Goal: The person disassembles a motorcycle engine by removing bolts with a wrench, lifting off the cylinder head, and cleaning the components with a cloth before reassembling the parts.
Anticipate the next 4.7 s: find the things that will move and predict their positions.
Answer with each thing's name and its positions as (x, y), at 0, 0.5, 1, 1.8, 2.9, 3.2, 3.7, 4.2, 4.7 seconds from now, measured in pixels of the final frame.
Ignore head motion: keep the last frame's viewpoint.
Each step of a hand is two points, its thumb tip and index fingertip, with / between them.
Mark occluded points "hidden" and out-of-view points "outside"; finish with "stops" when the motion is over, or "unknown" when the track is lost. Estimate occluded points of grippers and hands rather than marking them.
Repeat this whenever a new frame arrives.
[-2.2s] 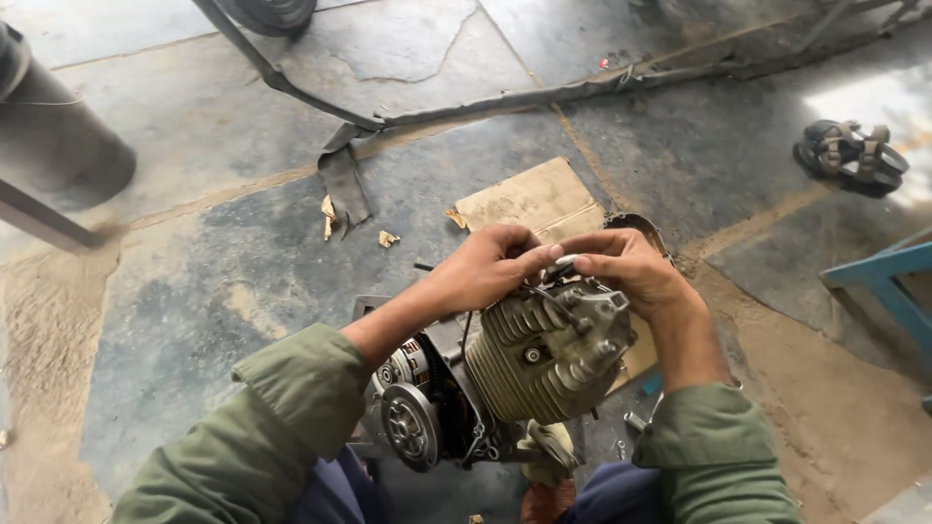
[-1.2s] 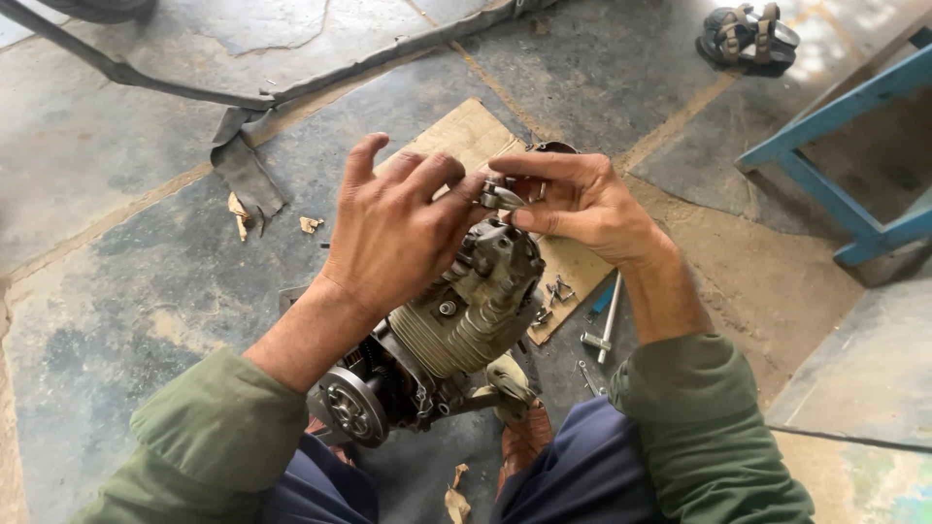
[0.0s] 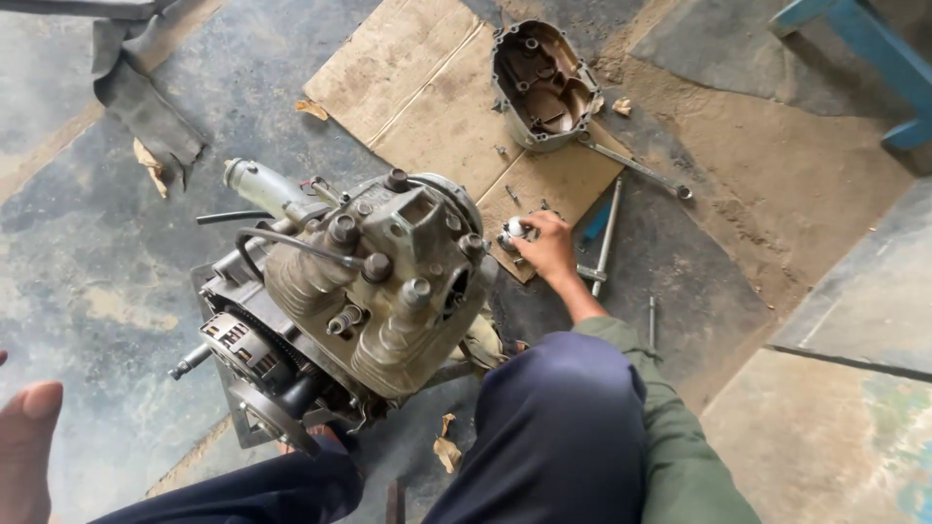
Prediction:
small silver domed valve cap: (515, 227) (501, 213) hidden hidden hidden hidden hidden hidden hidden
motorcycle engine on metal stand: (349, 298) (349, 298) (349, 298) (326, 324) (334, 327) (337, 311) (351, 313) (344, 319) (342, 313)
round steel engine flywheel: (274, 416) (274, 416) (274, 416) (274, 416) (248, 416) (250, 410) (257, 397) (239, 411) (220, 433)
left hand: (57, 385)/(22, 376) (121, 381)/(61, 373) (203, 416)/(146, 398) (162, 420)/(176, 417) (247, 423)/(196, 376) (249, 415)/(201, 367) (229, 388)/(244, 362) (227, 411)/(211, 378) (238, 453)/(177, 392)
right hand: (513, 239)/(521, 220) (553, 266)/(566, 250) (749, 357)/(762, 348) (409, 195)/(371, 208) (312, 266)/(275, 265) (332, 257)/(299, 262) (375, 233)/(346, 241) (403, 223)/(383, 205) (353, 421)/(364, 391)

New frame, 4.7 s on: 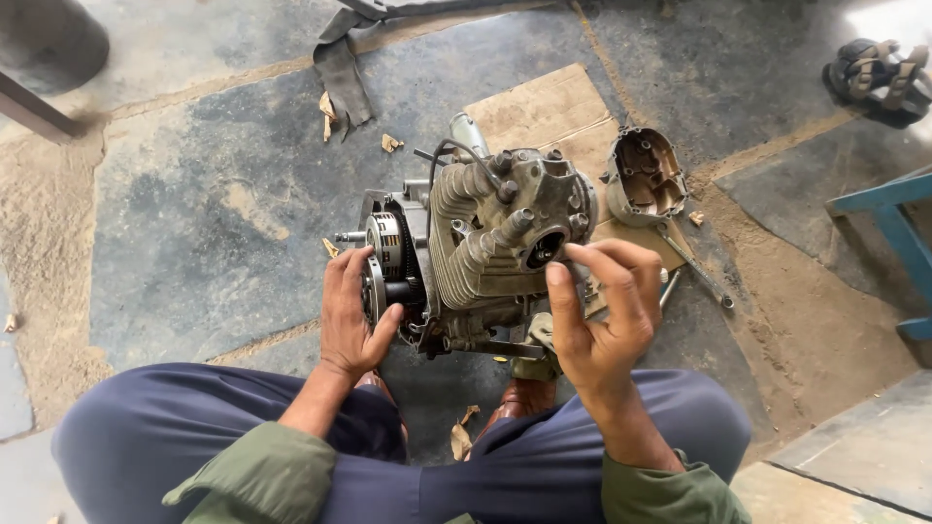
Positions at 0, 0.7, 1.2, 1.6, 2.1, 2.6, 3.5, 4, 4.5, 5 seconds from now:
motorcycle engine on metal stand: (475, 255) (464, 238) (468, 235) (476, 241) (466, 249) (473, 250) (472, 251) (460, 246) stops
left hand: (398, 302)/(365, 247) (383, 289)/(358, 250) (399, 314)/(368, 251) (400, 323)/(372, 254) (397, 306)/(360, 250) (389, 276)/(357, 264) (370, 258)/(359, 290) (381, 341)/(368, 253) (391, 313)/(359, 269) (389, 346)/(362, 253)
right hand: (557, 270)/(577, 250) (546, 264)/(565, 249) (544, 260)/(563, 251) (540, 265)/(559, 251) (540, 267)/(561, 254) (546, 267)/(564, 253) (549, 278)/(567, 248) (538, 282)/(558, 247) (537, 281)/(556, 246) (539, 264)/(561, 250)

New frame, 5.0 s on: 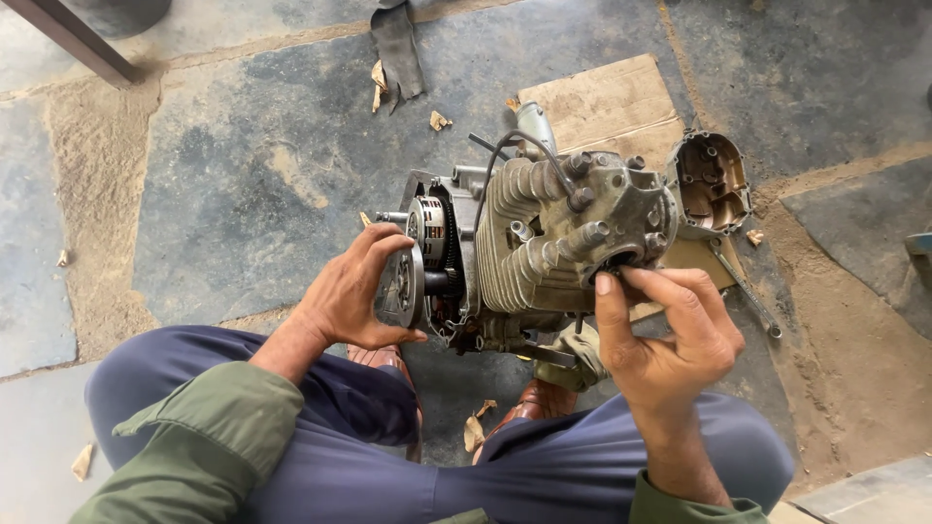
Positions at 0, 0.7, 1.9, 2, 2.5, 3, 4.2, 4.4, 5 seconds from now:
left hand: (420, 336)/(407, 237) (424, 326)/(405, 236) (426, 302)/(387, 235) (416, 339)/(395, 224) (425, 328)/(404, 237) (433, 289)/(392, 254) (423, 333)/(405, 239) (426, 334)/(403, 241) (398, 244)/(397, 325)

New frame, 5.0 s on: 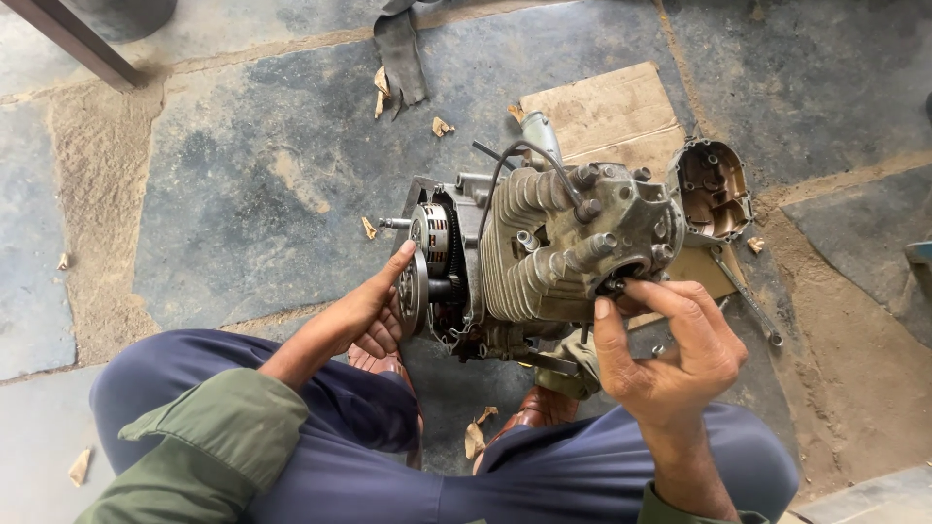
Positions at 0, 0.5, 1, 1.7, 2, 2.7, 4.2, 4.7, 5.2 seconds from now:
left hand: (400, 248)/(400, 329) (429, 286)/(398, 277) (431, 338)/(417, 245) (425, 347)/(421, 240) (421, 283)/(405, 240) (425, 270)/(408, 247) (439, 314)/(412, 252) (436, 308)/(406, 246) (428, 304)/(404, 246)
right hand: (608, 298)/(630, 282) (696, 271)/(697, 255) (680, 276)/(676, 249) (663, 284)/(675, 251) (664, 282)/(673, 248) (660, 292)/(677, 246) (686, 265)/(683, 248) (606, 283)/(630, 288) (606, 283)/(626, 287)

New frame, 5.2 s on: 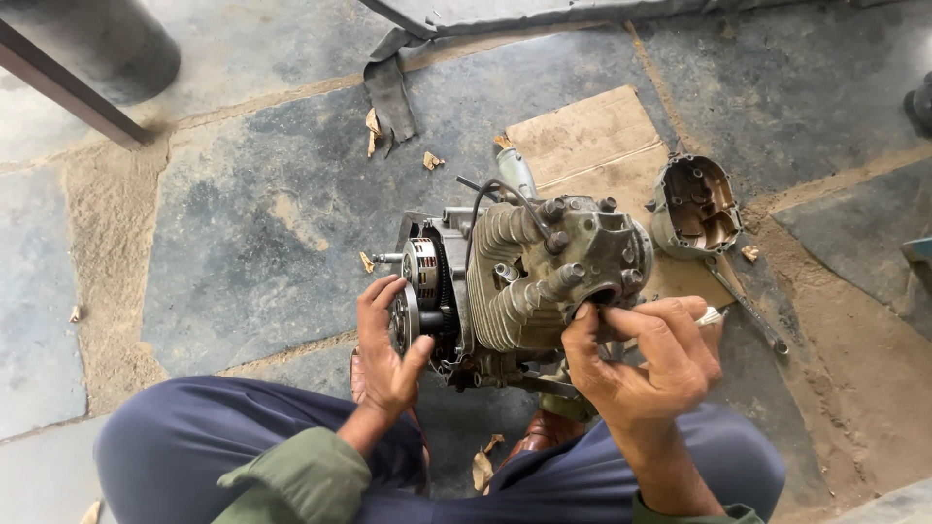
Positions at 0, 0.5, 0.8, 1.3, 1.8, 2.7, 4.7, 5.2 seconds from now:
motorcycle engine on metal stand: (513, 288) (507, 289) (502, 290) (467, 273) (490, 276) (440, 266) (404, 237) (404, 237)
round steel engine flywheel: (403, 320) (391, 314) (378, 311) (360, 307) (377, 303) (330, 238) hidden hidden
silver double-ended ring wrench: hidden hidden hidden hidden hidden (660, 430) (633, 454) (650, 462)
left hand: (422, 336)/(397, 281) (406, 285)/(389, 275) (417, 301)/(405, 278) (364, 303)/(363, 287) (372, 301)/(386, 315) (331, 213)/(344, 232) unknown
right hand: (588, 309)/(607, 312) (663, 326)/(660, 320) (752, 319)/(727, 306) (710, 274)/(698, 268) (617, 282)/(624, 308) (545, 337)/(527, 369) (640, 459)/(657, 458) (654, 466)/(660, 476)

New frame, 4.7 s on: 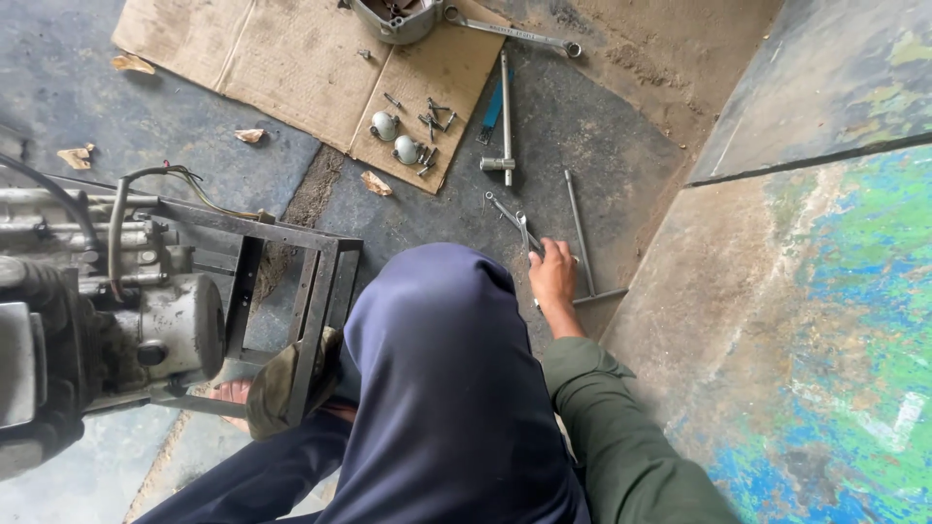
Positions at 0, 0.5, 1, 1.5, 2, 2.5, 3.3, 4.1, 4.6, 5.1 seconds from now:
motorcycle engine on metal stand: (95, 320) (95, 320) (95, 320) (95, 320) (124, 300) (130, 298) (138, 298) stops
silver double-ended ring wrench: (529, 250) (544, 245) (672, 120) (221, 350) (173, 419) (71, 360) (64, 317) (180, 447) outside (127, 320)
right hand: (533, 252)/(546, 239) (544, 251)/(556, 252) (706, 233)/(634, 210) (118, 458)/(116, 494) (145, 473)/(118, 449) (68, 413)/(24, 388) outside outside/(19, 464) outside (36, 265)/(12, 302)

